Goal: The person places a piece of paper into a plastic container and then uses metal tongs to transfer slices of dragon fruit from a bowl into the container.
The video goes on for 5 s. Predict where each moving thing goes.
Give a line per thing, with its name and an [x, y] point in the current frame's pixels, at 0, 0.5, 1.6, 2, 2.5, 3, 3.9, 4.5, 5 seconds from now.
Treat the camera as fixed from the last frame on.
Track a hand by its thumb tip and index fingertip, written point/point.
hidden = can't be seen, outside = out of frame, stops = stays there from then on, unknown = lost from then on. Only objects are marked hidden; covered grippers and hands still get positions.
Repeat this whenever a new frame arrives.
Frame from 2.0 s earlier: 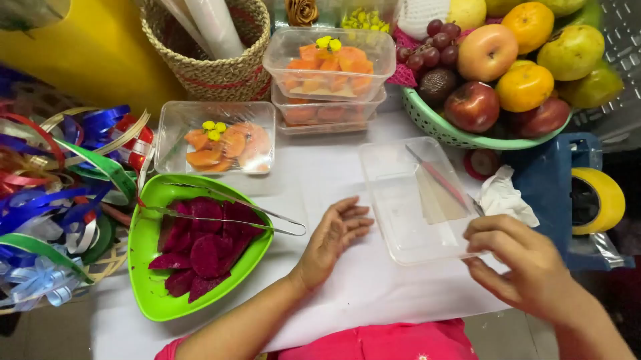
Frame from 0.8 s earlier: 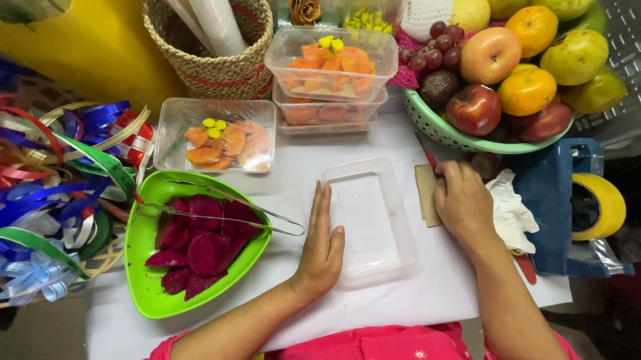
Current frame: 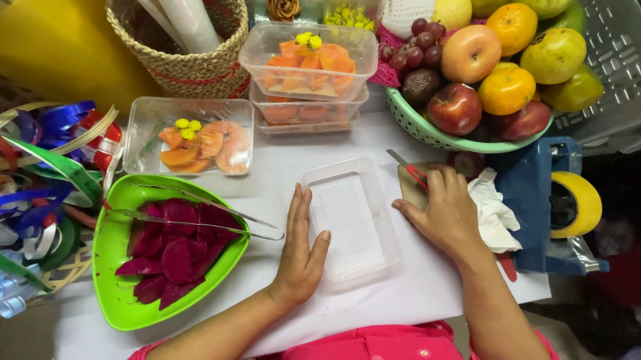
brown paper sheet: [416, 194] [416, 194] [420, 200] [419, 203] [418, 205] [417, 207] [438, 197] [391, 224] [375, 220]
red utility knife: [415, 173] [433, 170] [439, 174] [439, 183] [424, 165] [423, 171] [488, 166] [423, 176] [436, 180]
left hand: [325, 232]/[307, 193] [325, 231]/[306, 192] [335, 231]/[317, 192] [332, 231]/[316, 192] [331, 230]/[316, 190] [320, 234]/[321, 195] [355, 247]/[362, 219] [371, 226]/[370, 229] [361, 221]/[350, 229]
right hand: [398, 204]/[426, 179] [411, 192]/[445, 176] [434, 177]/[440, 170] [428, 183]/[431, 177] [407, 194]/[424, 162] [419, 186]/[421, 175] [464, 167]/[465, 174] [404, 184]/[407, 192] [440, 191]/[447, 177]

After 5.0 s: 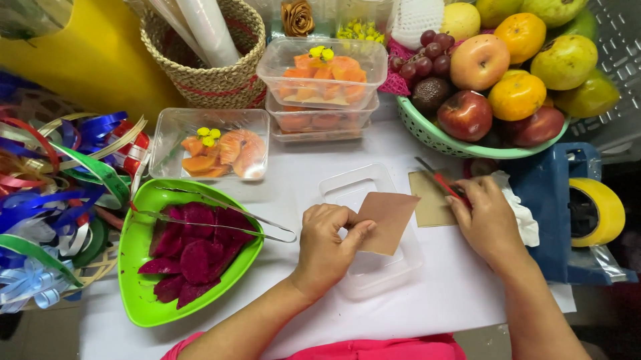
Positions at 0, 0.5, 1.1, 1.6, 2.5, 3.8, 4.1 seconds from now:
brown paper sheet: [384, 222] [387, 203] [359, 229] [352, 224] [347, 216] stops
red utility knife: [447, 186] [433, 186] [410, 187] stops
left hand: [370, 225]/[359, 232] [356, 220]/[346, 186] [325, 214]/[320, 178] [321, 208]/[315, 174] [311, 200]/[302, 165] [313, 199]/[304, 164] [309, 196]/[300, 161]
right hand: [450, 197]/[457, 183] [413, 180]/[411, 177] [367, 207]/[370, 205] [364, 241]/[358, 230] [380, 214]/[384, 187] [371, 236]/[355, 206] [389, 206]/[388, 179]

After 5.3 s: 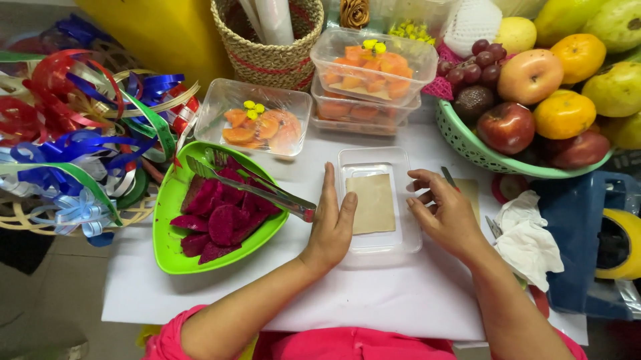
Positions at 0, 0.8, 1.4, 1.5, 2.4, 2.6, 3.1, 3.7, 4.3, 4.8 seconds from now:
metal tongs: [252, 187] [252, 187] [250, 189] [252, 187] [367, 193] [341, 202] [290, 200] [277, 195] [274, 197] [266, 192]
green triangular bowl: [215, 207] [215, 207] [224, 210] [226, 211] [252, 216] stops
left hand: [351, 196]/[330, 167] [226, 293]/[195, 269] [177, 259]/[170, 236] [180, 260]/[174, 236] [176, 248]/[195, 229] stops
right hand: [412, 201]/[412, 173] [390, 207]/[388, 193] [286, 237]/[277, 185] [295, 219]/[281, 180] [419, 226]/[399, 193] [388, 225]/[374, 203] [321, 214]/[324, 209] [292, 209]/[320, 206] [308, 206]/[296, 194] [293, 193]/[307, 197]

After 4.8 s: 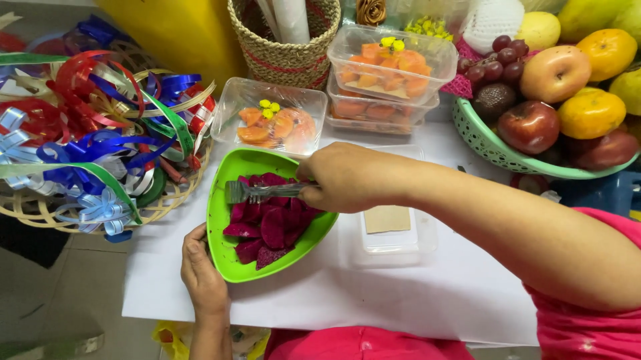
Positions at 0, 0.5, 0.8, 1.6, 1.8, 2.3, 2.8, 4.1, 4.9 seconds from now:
metal tongs: [280, 191] [288, 190] [299, 192] [465, 209] [462, 217] [461, 236] [453, 255] [451, 193] [455, 192]
speckled dragon fruit slice: [238, 203] [241, 203] [246, 203] [394, 173] [398, 182] [395, 195] [388, 212] [378, 212] [378, 212]
left hand: [191, 244]/[210, 226] [192, 245]/[210, 225] [192, 246]/[209, 226] [189, 246]/[206, 226] [178, 253]/[197, 226] [363, 307]/[359, 287] [378, 276]/[378, 258] [388, 284]/[385, 259] [405, 264]/[418, 253]
right hand: [308, 192]/[322, 196] [318, 191]/[317, 192] [332, 192]/[324, 194] [519, 243]/[501, 220] [510, 254]/[493, 232] [500, 274]/[486, 249] [488, 292]/[475, 269] [493, 226]/[481, 192] [516, 229]/[498, 217]

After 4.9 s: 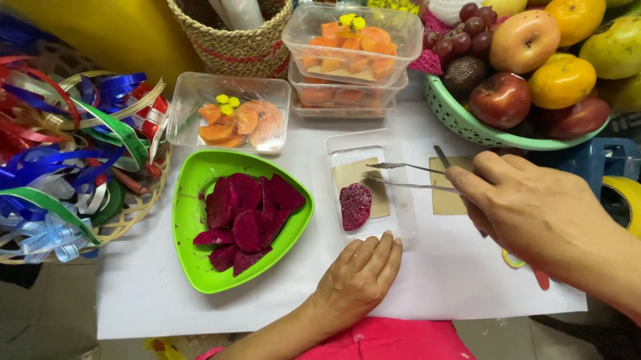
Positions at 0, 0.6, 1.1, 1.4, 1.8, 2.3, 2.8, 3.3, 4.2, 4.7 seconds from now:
metal tongs: [431, 177] [411, 155] [426, 158] [440, 177] [441, 191] [432, 185] [417, 167] [414, 157] [401, 153] [420, 161]
left hand: [385, 257]/[398, 244] [385, 254]/[397, 239] [417, 267]/[398, 227] [355, 226]/[360, 211] [347, 135]/[357, 133] [351, 169]/[363, 128] [353, 170]/[359, 135] [350, 170]/[364, 133] stops
right hand: [493, 211]/[474, 200] [457, 176]/[457, 159] [474, 176]/[459, 154] [490, 194]/[471, 166] [496, 207]/[475, 180] [484, 194]/[449, 167] [465, 170]/[443, 150] [455, 142]/[424, 133] [476, 145]/[420, 134] [489, 168]/[438, 144]

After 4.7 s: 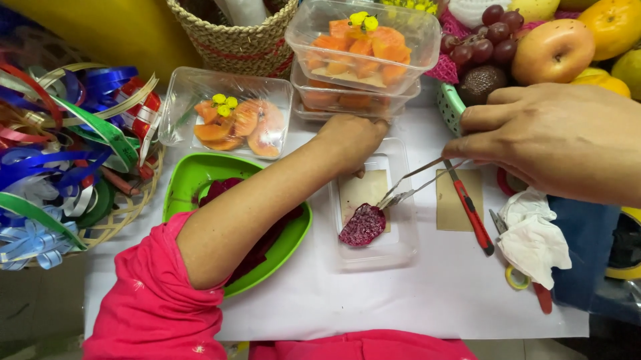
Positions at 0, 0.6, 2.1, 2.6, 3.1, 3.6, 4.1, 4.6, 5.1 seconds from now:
metal tongs: [429, 175] [425, 183] [465, 199] [499, 194] [471, 196] [392, 198] [342, 207] [287, 207] [273, 211]
left hand: [355, 174]/[373, 133] [354, 175]/[372, 134] [359, 175]/[373, 132] [357, 174]/[356, 144] [180, 200]/[136, 145] [135, 268]/[127, 229] [177, 244]/[165, 207] [173, 253]/[157, 210] [174, 258]/[156, 214]
right hand: [503, 188]/[450, 158] [499, 175]/[447, 165] [537, 220]/[507, 184] [565, 219]/[540, 193] [518, 237]/[483, 228] [448, 227]/[425, 204] [400, 229]/[381, 207] [330, 209]/[344, 217] [310, 219]/[345, 226]

